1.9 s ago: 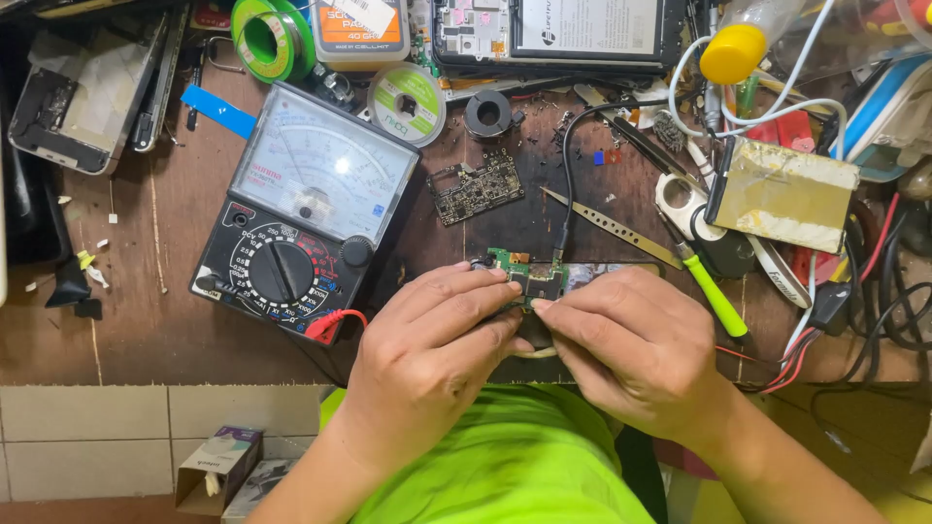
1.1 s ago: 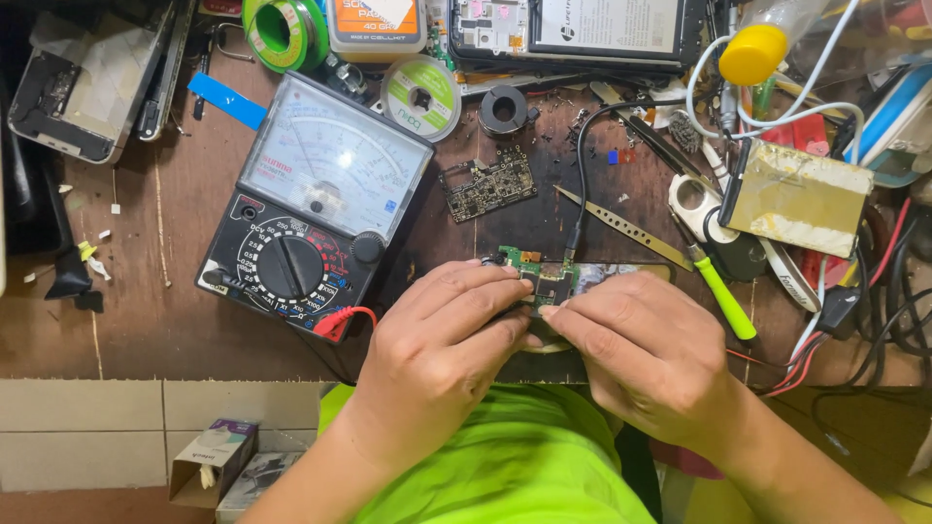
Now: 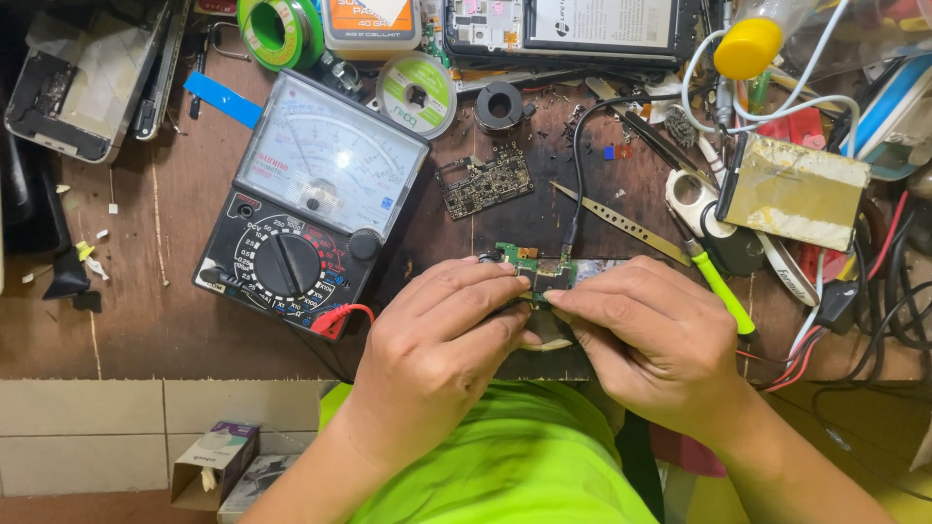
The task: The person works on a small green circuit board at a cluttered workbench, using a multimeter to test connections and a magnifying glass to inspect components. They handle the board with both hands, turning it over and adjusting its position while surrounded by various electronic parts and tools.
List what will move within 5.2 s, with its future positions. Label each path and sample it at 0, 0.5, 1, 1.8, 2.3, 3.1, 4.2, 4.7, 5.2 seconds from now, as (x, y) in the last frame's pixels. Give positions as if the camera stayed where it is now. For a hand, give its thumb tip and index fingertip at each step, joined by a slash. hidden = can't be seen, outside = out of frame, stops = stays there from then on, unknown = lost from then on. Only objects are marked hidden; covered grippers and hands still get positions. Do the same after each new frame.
right hand: (565, 301)/(552, 299) (561, 302)/(552, 300) (561, 302)/(551, 300) (572, 336)/(548, 308) (584, 298)/(576, 296) (565, 305)/(553, 300) stops

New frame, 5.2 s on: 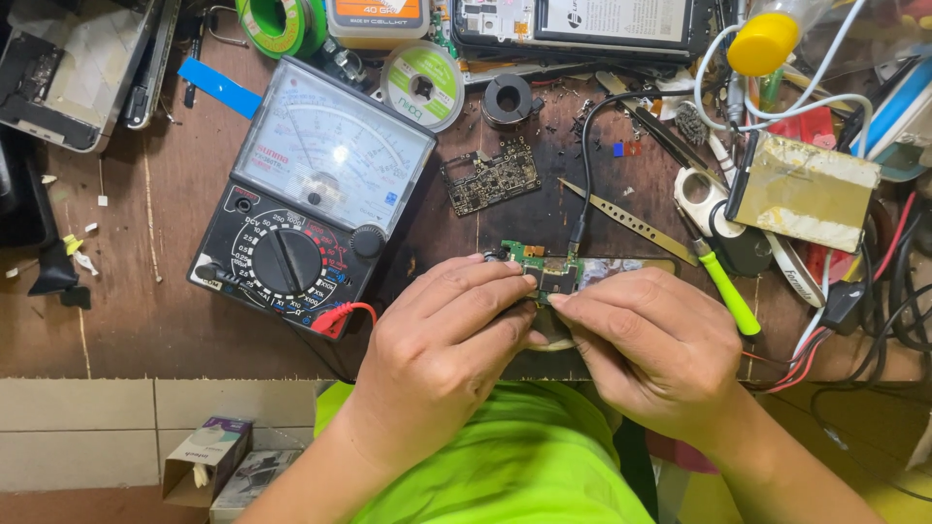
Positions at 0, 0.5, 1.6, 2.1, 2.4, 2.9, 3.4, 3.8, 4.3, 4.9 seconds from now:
small green circuit board: (542, 274) (543, 272) (543, 275) (547, 280) (553, 281) (580, 282) (565, 281) (581, 236) (602, 168) (598, 157)
phone LCD panel with gold metallic back: (804, 192) (804, 192) (804, 192) (804, 192) (804, 192) (804, 192) (790, 191) (779, 199) (799, 200) (698, 217)
left hand: (540, 320)/(525, 323) (537, 318)/(525, 325) (542, 325)/(531, 322) (545, 324)/(536, 319) (550, 332)/(539, 321) (563, 295)/(565, 243) (563, 299)/(567, 242) (584, 249)/(575, 219) (583, 156)/(599, 164) (586, 155)/(594, 143)
right hand: (571, 308)/(559, 303) (574, 307)/(557, 295) (567, 297)/(559, 295) (601, 294)/(600, 289) (639, 287)/(636, 285) (687, 267)/(676, 261) (728, 201)/(795, 122) (723, 200)/(801, 102) (817, 158)/(799, 143) (769, 149)/(774, 163)

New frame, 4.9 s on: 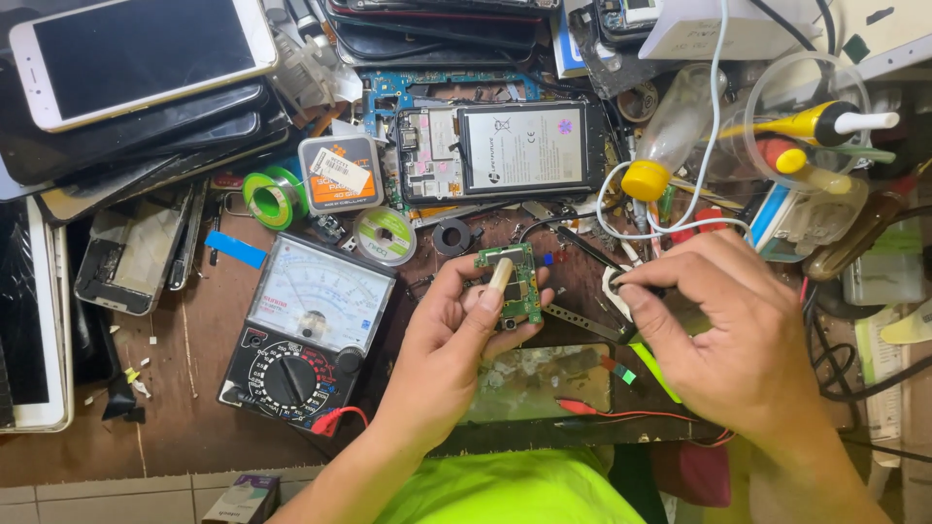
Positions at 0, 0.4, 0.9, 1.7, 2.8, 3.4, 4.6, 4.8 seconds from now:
small green circuit board: (510, 287) (485, 298) (481, 311) (482, 315) (491, 314) (486, 321) (505, 312) (505, 313)
phone LCD panel with gold metallic back: (608, 313) (546, 330) (556, 340) (558, 344) (567, 347) stops
left hand: (497, 291)/(510, 272) (474, 316)/(488, 278) (471, 329)/(471, 278) (466, 330)/(466, 271) (475, 327)/(471, 267) (468, 335)/(474, 266) (491, 340)/(488, 289) (493, 342)/(492, 293)
right hand: (627, 284)/(635, 292) (523, 317)/(525, 316) (525, 313)/(524, 307) (536, 313)/(519, 299) (536, 307)/(532, 301) (531, 313)/(530, 301) (535, 306)/(532, 301) (534, 305)/(534, 300)

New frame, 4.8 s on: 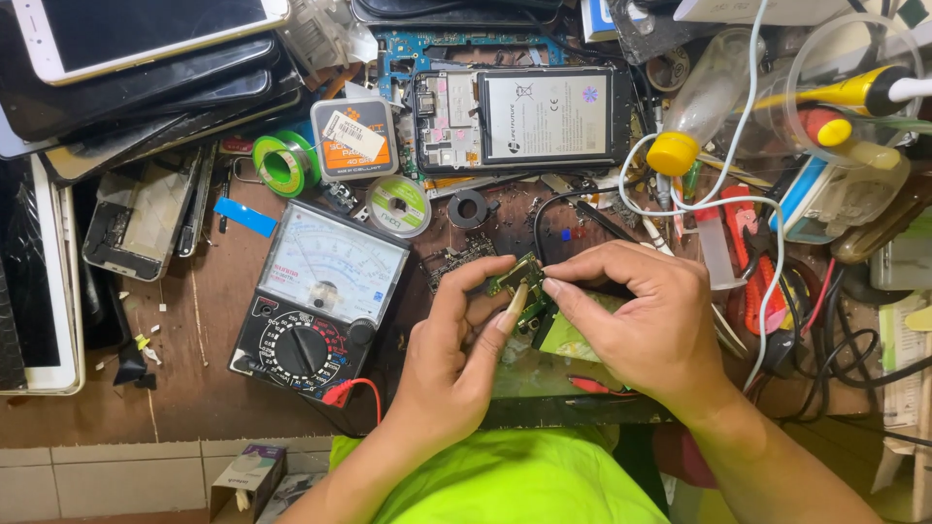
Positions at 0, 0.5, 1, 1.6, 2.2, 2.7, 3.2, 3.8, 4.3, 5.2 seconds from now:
small green circuit board: (521, 288) (522, 288) (522, 288) (522, 289) (521, 288) (521, 288) (522, 291) (520, 292) (519, 291) (497, 312)
left hand: (509, 317)/(508, 267) (510, 317)/(510, 267) (508, 320)/(509, 270) (510, 319)/(507, 271) (512, 320)/(510, 275) (511, 324)/(514, 279) (495, 334)/(516, 283) (493, 338)/(513, 282) (508, 327)/(511, 280) (481, 298)/(490, 243)
right hand: (551, 281)/(552, 276) (552, 281)/(559, 263) (551, 285)/(561, 256) (549, 284)/(559, 255) (549, 283)/(556, 258) (546, 286)/(554, 258) (551, 293)/(561, 260) (547, 289)/(585, 243) (546, 289)/(576, 244) (568, 305)/(586, 254)

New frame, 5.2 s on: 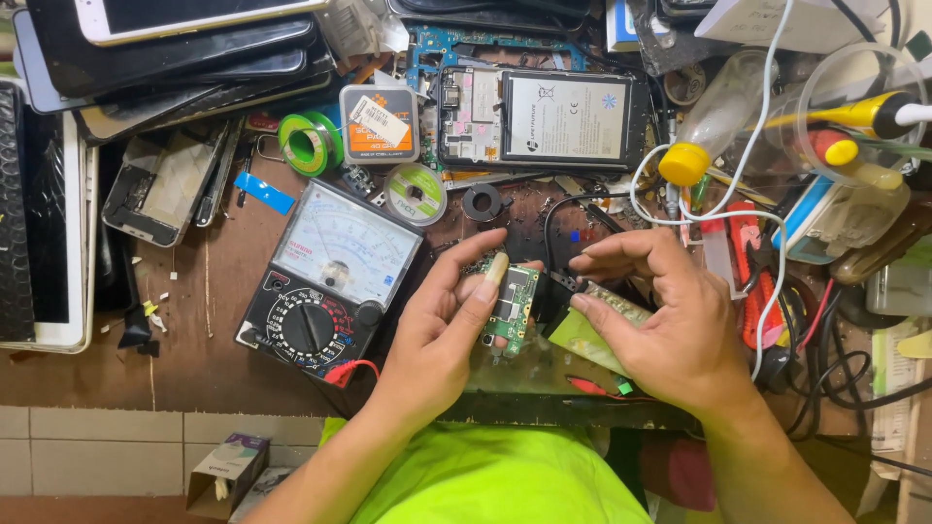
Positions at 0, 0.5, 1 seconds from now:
small green circuit board: (507, 303) (504, 289) (526, 297)
left hand: (493, 287)/(504, 236) (515, 311)/(492, 249) (535, 340)/(508, 255)
right hand: (576, 303)/(597, 253) (649, 277)/(667, 245) (697, 356)/(703, 305)

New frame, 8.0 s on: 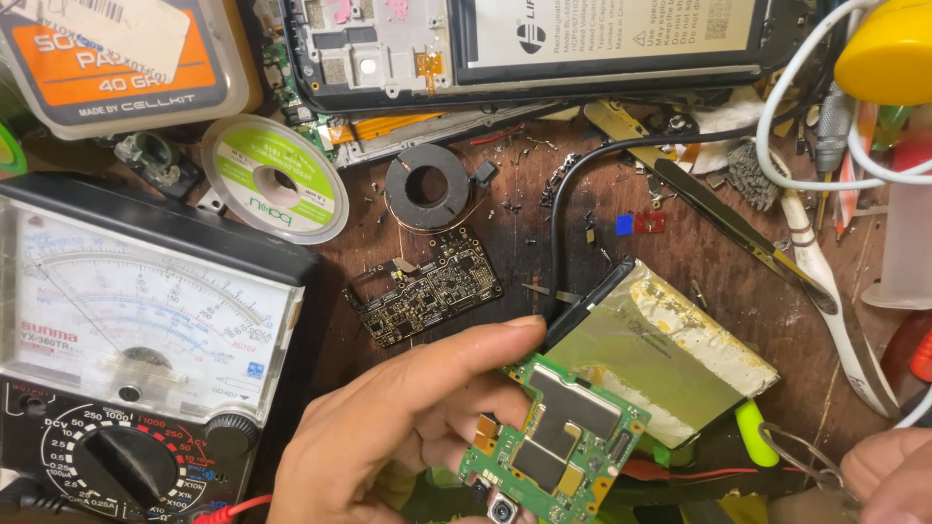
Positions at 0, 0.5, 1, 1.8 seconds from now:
small green circuit board: (553, 444) (554, 432) (534, 446) (465, 510)
white and black folding magnifier: hidden hidden (815, 486) outside
left hand: (507, 507)/(524, 329) (532, 523)/(518, 319) outside/(507, 313) (472, 523)/(513, 452)

